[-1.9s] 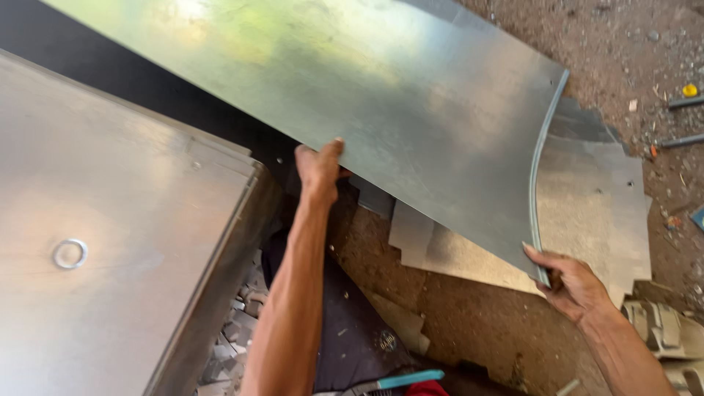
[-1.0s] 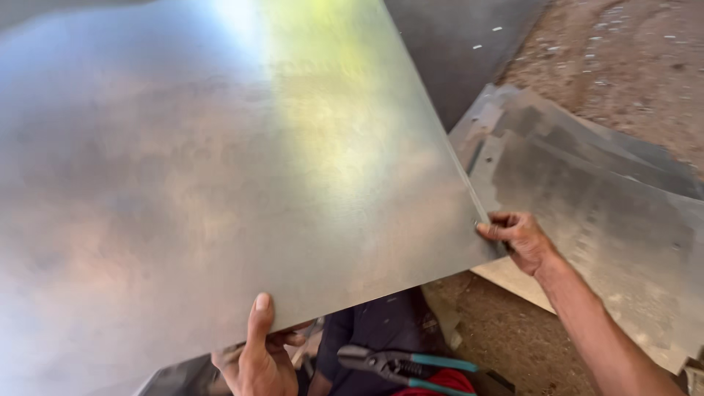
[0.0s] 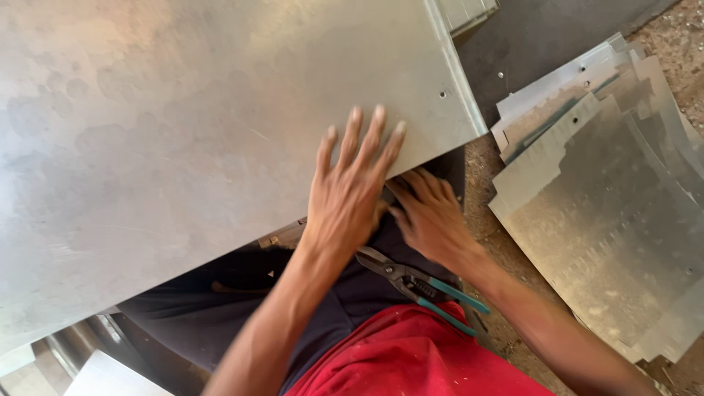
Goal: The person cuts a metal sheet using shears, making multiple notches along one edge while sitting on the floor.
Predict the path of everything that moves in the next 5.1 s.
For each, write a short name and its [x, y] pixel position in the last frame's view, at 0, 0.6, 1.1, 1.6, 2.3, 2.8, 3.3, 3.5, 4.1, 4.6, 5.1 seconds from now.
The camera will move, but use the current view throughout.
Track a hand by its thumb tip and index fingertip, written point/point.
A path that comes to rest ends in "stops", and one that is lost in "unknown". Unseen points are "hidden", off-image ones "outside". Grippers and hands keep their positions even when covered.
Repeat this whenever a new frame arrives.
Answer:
large metal sheet: [204, 126] [252, 134] [254, 139] [255, 146] [225, 174] [167, 274] [177, 288] [195, 265] [246, 187] [257, 183] [227, 188]
teal-handled shears: [414, 283] [414, 283] [414, 283] [414, 283] [425, 254] [378, 244] [325, 272] [343, 253] [415, 235] [414, 232] [393, 214]
small dark metal marking gauge: hidden [463, 153] [497, 160] hidden hidden [431, 173] stops
left hand: [381, 195]/[401, 128] [348, 182]/[387, 135] [355, 190]/[392, 141] [361, 195]/[390, 141] [354, 177]/[358, 180] [267, 311]/[256, 297] [258, 322]/[256, 304] [249, 319]/[245, 312] [358, 188]/[357, 184] [361, 184]/[358, 181] [355, 198]/[359, 200]
right hand: [396, 211]/[396, 191] [456, 156]/[458, 146] [505, 161]/[485, 147] [435, 182]/[439, 171] [478, 276]/[472, 256] [449, 275]/[419, 258] [394, 281]/[374, 268] [405, 262]/[400, 252] [429, 298]/[399, 273] [416, 281]/[403, 274] [393, 266]/[381, 257]

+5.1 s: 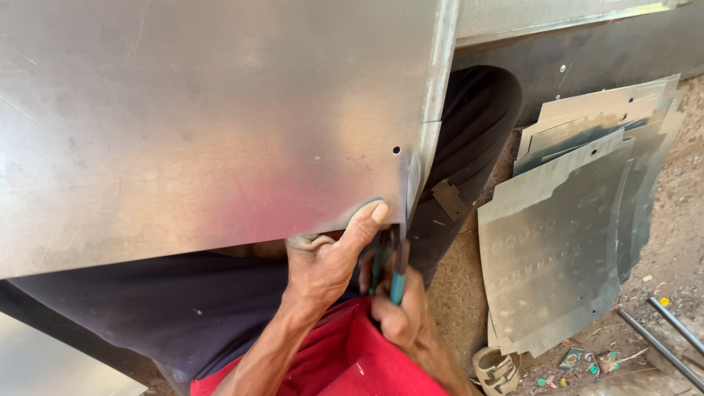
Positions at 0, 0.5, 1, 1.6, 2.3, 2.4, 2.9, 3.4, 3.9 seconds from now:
large metal sheet: [204, 121] [198, 120] [162, 91] [299, 42] [285, 77] [257, 99] [178, 182] [186, 195] [183, 181]
teal-handled shears: [399, 233] [409, 223] [444, 245] [446, 231] [446, 221] [445, 247] [408, 263] [395, 260] [394, 271]
left hand: [380, 214]/[380, 214] [379, 238]/[378, 228] [405, 206]/[396, 187] [474, 175]/[466, 159] [471, 171]/[460, 161] [458, 181]/[448, 177] [312, 277]/[292, 253] [309, 291]/[287, 259] [286, 297]/[275, 286]
right hand: [383, 304]/[369, 281] [398, 279]/[385, 270] [423, 301]/[421, 291] [420, 307]/[403, 269] [412, 300]/[398, 281] [423, 325]/[403, 296] [471, 303]/[428, 270] [457, 282]/[454, 267] [453, 287]/[443, 274]

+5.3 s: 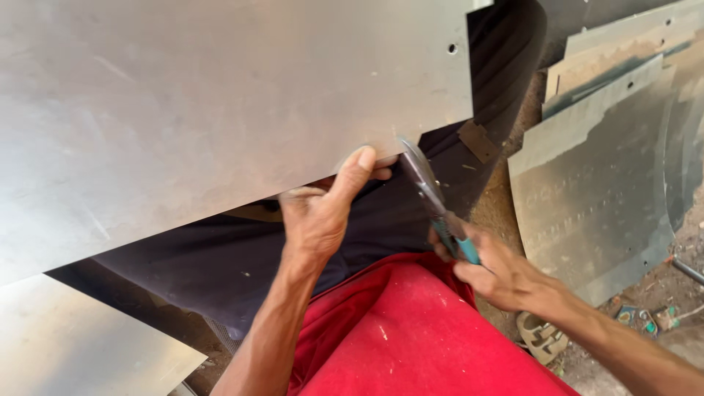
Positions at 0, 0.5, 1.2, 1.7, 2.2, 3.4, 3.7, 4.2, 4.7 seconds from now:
large metal sheet: [209, 93] [225, 75] [226, 75] [226, 66] [253, 58] [207, 51] [195, 58] [167, 46] [134, 75]
teal-handled shears: [436, 206] [450, 196] [459, 182] [460, 172] [428, 186] [459, 192] [463, 192] [488, 215] [400, 178]
left hand: [364, 155]/[370, 147] [394, 141]/[392, 130] [385, 141]/[399, 133] [387, 135]/[385, 125] [418, 129]/[414, 119] [458, 115]/[465, 110] [475, 109]/[479, 116] [350, 207]/[335, 168] [267, 141]/[287, 133]
right hand: [460, 273]/[439, 245] [456, 278]/[434, 245] [487, 246]/[474, 226] [499, 249]/[476, 217] [402, 259]/[400, 248] [450, 255]/[444, 247] [451, 253]/[446, 246] [462, 255]/[457, 241] [436, 242]/[407, 206]

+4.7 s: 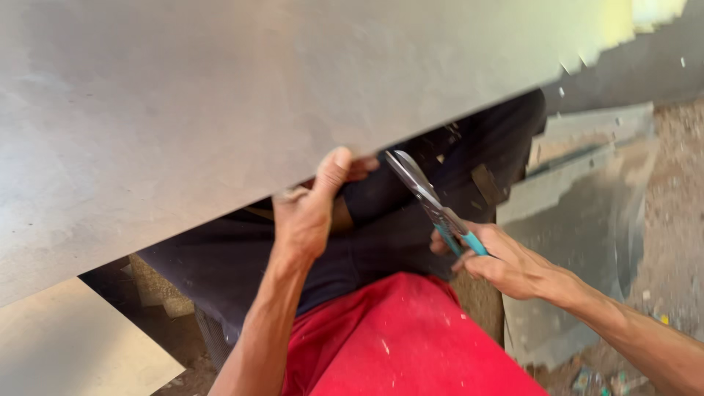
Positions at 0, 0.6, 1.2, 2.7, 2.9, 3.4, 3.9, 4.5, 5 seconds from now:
large metal sheet: [253, 93] [267, 92] [271, 106] [146, 198] [150, 207] [172, 219] [159, 211] [155, 200] [161, 178]
teal-handled shears: [436, 208] [452, 189] [428, 195] [398, 197] [374, 233] [378, 212] [380, 234] [389, 220] [420, 276]
left hand: [346, 159]/[357, 156] [362, 155]/[366, 148] [421, 148]/[417, 136] [204, 251]/[163, 255] [237, 234]/[228, 226] [251, 248]/[257, 235] [312, 216]/[312, 208] [313, 214]/[320, 201] [323, 189]/[333, 163]
right hand: [467, 264]/[436, 233] [488, 237]/[479, 227] [407, 266]/[404, 259] [411, 253]/[401, 252] [419, 280]/[390, 262] [430, 246]/[406, 234] [393, 317]/[374, 294] [409, 277]/[415, 257] [462, 328]/[470, 295]

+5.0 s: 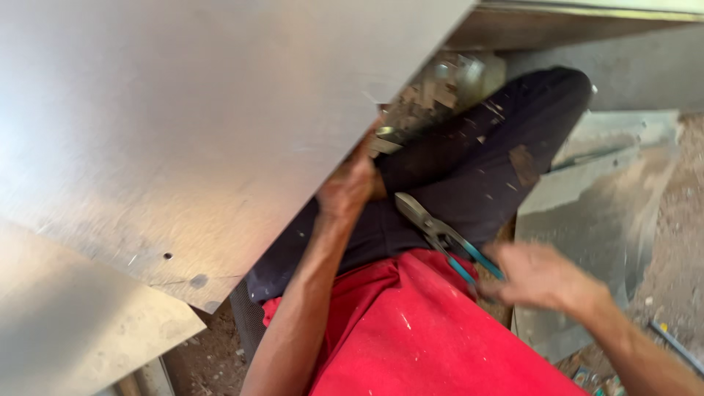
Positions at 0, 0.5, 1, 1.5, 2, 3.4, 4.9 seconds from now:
large metal sheet: [192, 110] [173, 97] [254, 62] [323, 31] [305, 10] [374, 18] [367, 44]
teal-handled shears: [442, 236] [442, 236] [442, 236] [442, 236] [442, 236] [440, 231] [466, 232]
small dark metal marking gauge: [524, 165] [524, 165] [524, 165] [501, 109] [464, 146] [449, 177] [449, 177]
left hand: [353, 140]/[367, 112] [140, 264]/[161, 227] [288, 202]/[271, 220] [432, 140]/[433, 167] [433, 141]/[434, 155] [392, 115]/[382, 119] [422, 131]/[415, 125]
right hand: [484, 287]/[490, 258] [358, 161]/[350, 144] [440, 138]/[455, 115] [528, 114]/[540, 101] [522, 133]/[509, 132] [496, 289]/[497, 255] [485, 271]/[476, 262]

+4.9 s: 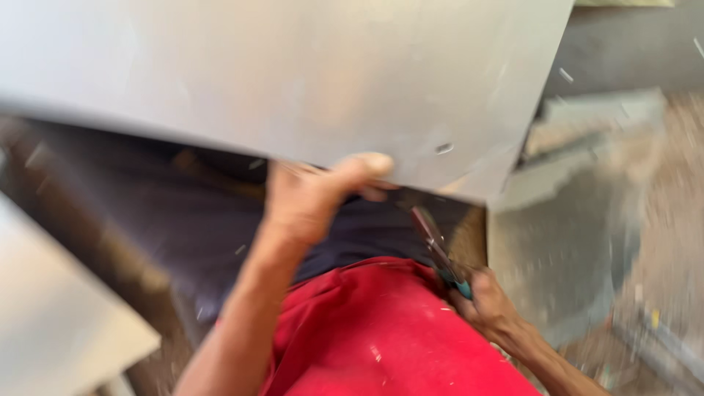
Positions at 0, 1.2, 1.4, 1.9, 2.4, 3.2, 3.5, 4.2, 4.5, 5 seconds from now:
large metal sheet: [308, 72] [232, 103] [221, 96] [218, 89] [195, 106] [168, 157] [197, 134] [351, 48] [360, 54] [317, 60]
teal-handled shears: [438, 251] [350, 213] [342, 210] [335, 207] [391, 213] [337, 192] [341, 180] [453, 195] [457, 187] [444, 179]
small rectangular metal offcut: hidden [270, 217] [273, 215] [242, 228] hidden hidden hidden hidden hidden hidden
left hand: [369, 161]/[365, 152] [264, 222]/[268, 227] [270, 222]/[272, 230] [245, 239]/[246, 236] [259, 196]/[270, 228] [193, 259]/[193, 237] [173, 222]/[196, 237] [466, 129]/[461, 122] [470, 131]/[463, 123] [448, 131]/[444, 131]
right hand: [455, 292]/[447, 282] [387, 259]/[381, 249] [380, 255]/[374, 246] [372, 247]/[376, 241] [418, 246]/[408, 243] [385, 216]/[372, 203] [385, 196]/[384, 186] [436, 266]/[418, 219] [440, 247]/[427, 222] [418, 231]/[408, 228]

